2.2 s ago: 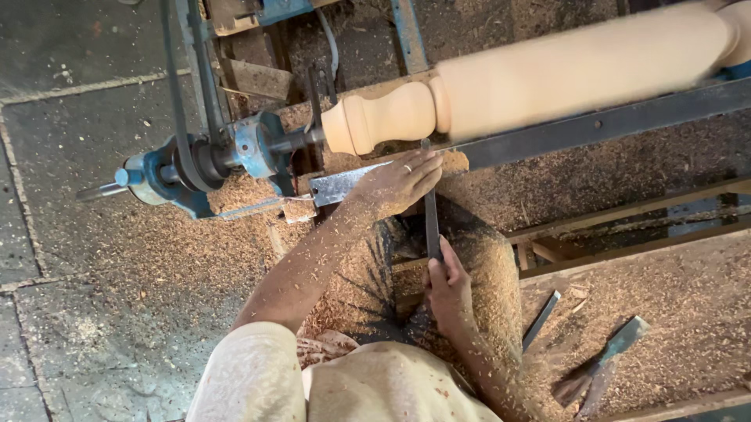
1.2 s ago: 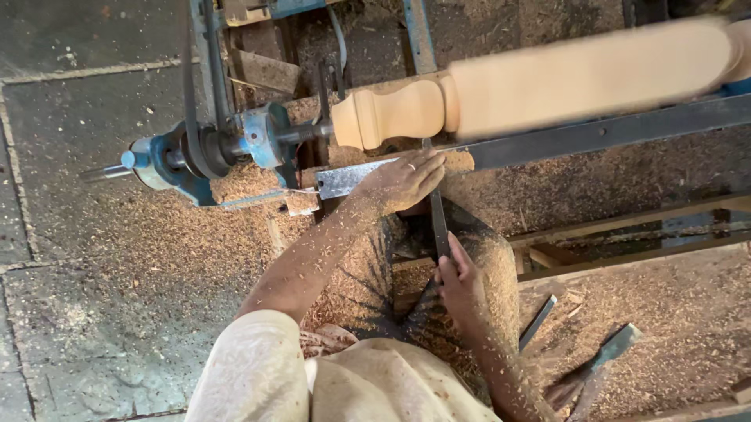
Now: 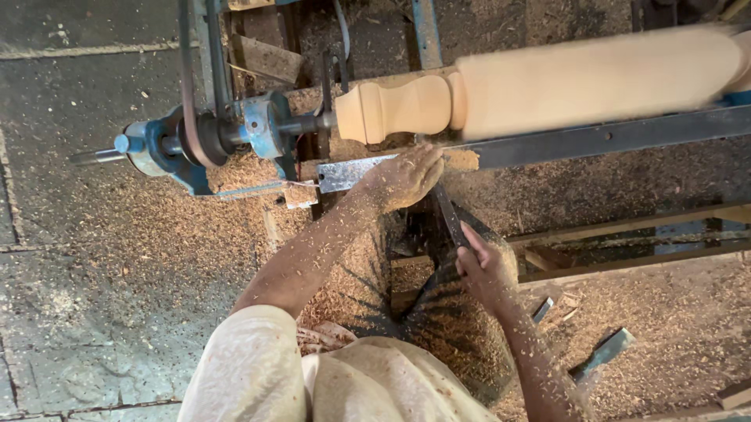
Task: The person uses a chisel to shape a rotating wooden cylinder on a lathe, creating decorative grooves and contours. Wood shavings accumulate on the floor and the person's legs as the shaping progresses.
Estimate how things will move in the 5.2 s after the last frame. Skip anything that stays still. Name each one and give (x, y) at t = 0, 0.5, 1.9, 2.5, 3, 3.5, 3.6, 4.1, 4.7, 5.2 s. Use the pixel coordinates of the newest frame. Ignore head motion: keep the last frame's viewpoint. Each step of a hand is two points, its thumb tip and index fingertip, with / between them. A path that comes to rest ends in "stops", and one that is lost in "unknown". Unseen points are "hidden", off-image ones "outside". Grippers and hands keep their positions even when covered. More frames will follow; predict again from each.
long dark metal chisel: (449, 216) (454, 213) (444, 215) (450, 212) (450, 211) (451, 208) (451, 208) (453, 205) (454, 197) (460, 194)
left hand: (425, 177)/(438, 160) (426, 184)/(435, 159) (424, 178)/(441, 162) (428, 175)/(441, 156) (431, 168)/(437, 156) (424, 171)/(434, 155) (423, 173)/(432, 155) (422, 176)/(428, 154) (428, 173)/(425, 149) (435, 178)/(424, 148)
right hand: (460, 251)/(463, 223) (468, 247)/(469, 216) (449, 253)/(454, 225) (458, 249)/(465, 221) (463, 247)/(466, 219) (466, 241)/(467, 211) (467, 241)/(466, 209) (469, 236)/(469, 204) (479, 227)/(472, 198) (486, 216)/(476, 193)

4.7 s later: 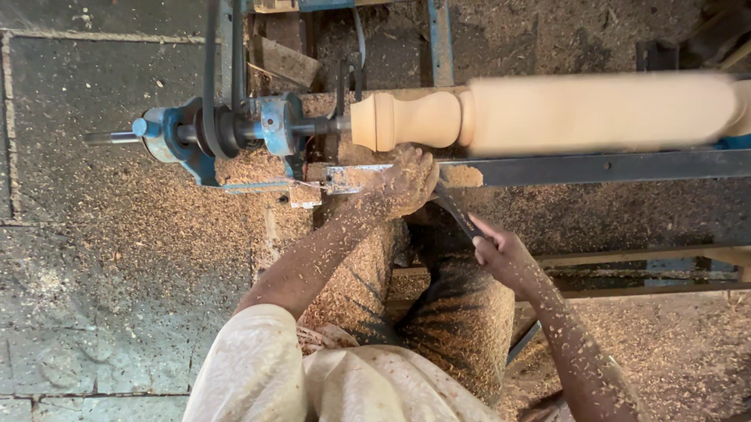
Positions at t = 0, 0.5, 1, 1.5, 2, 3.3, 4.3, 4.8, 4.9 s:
long dark metal chisel: (456, 212) (462, 210) (451, 227) (413, 234) (423, 232) (433, 236) (447, 230) stops
left hand: (433, 187)/(432, 163) (439, 192)/(432, 161) (422, 202)/(429, 175) (407, 200)/(427, 181) (409, 197)/(423, 175) (423, 199)/(446, 183) (437, 189)/(438, 173) (436, 190)/(430, 171) (423, 187)/(428, 171)
right hand: (478, 244)/(473, 215) (487, 233)/(479, 210) (462, 252)/(463, 226) (407, 268)/(421, 243) (426, 264)/(434, 235) (428, 268)/(442, 244) (453, 264)/(459, 233) (457, 254)/(460, 219) (453, 259)/(456, 228)

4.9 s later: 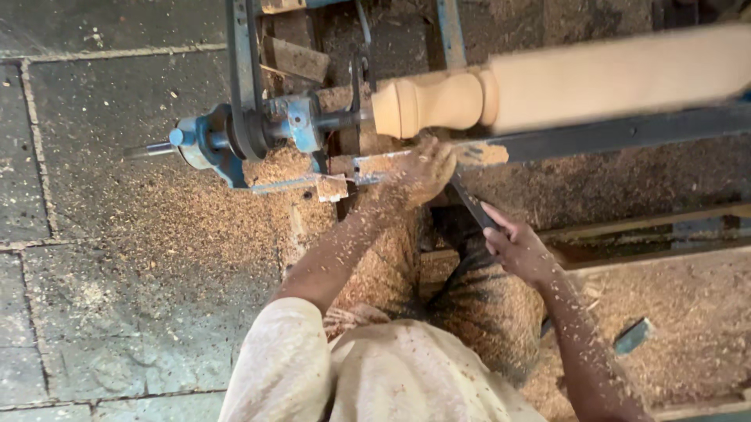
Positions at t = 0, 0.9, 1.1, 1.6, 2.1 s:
long dark metal chisel: (474, 207) (423, 222) (424, 221) (428, 222) (416, 222)
left hand: (446, 170)/(450, 153) (405, 183)/(424, 166) stops
right hand: (485, 235)/(484, 205) (425, 255)/(433, 228) (427, 254)/(434, 225) (432, 256)/(439, 228) (411, 254)/(423, 231)

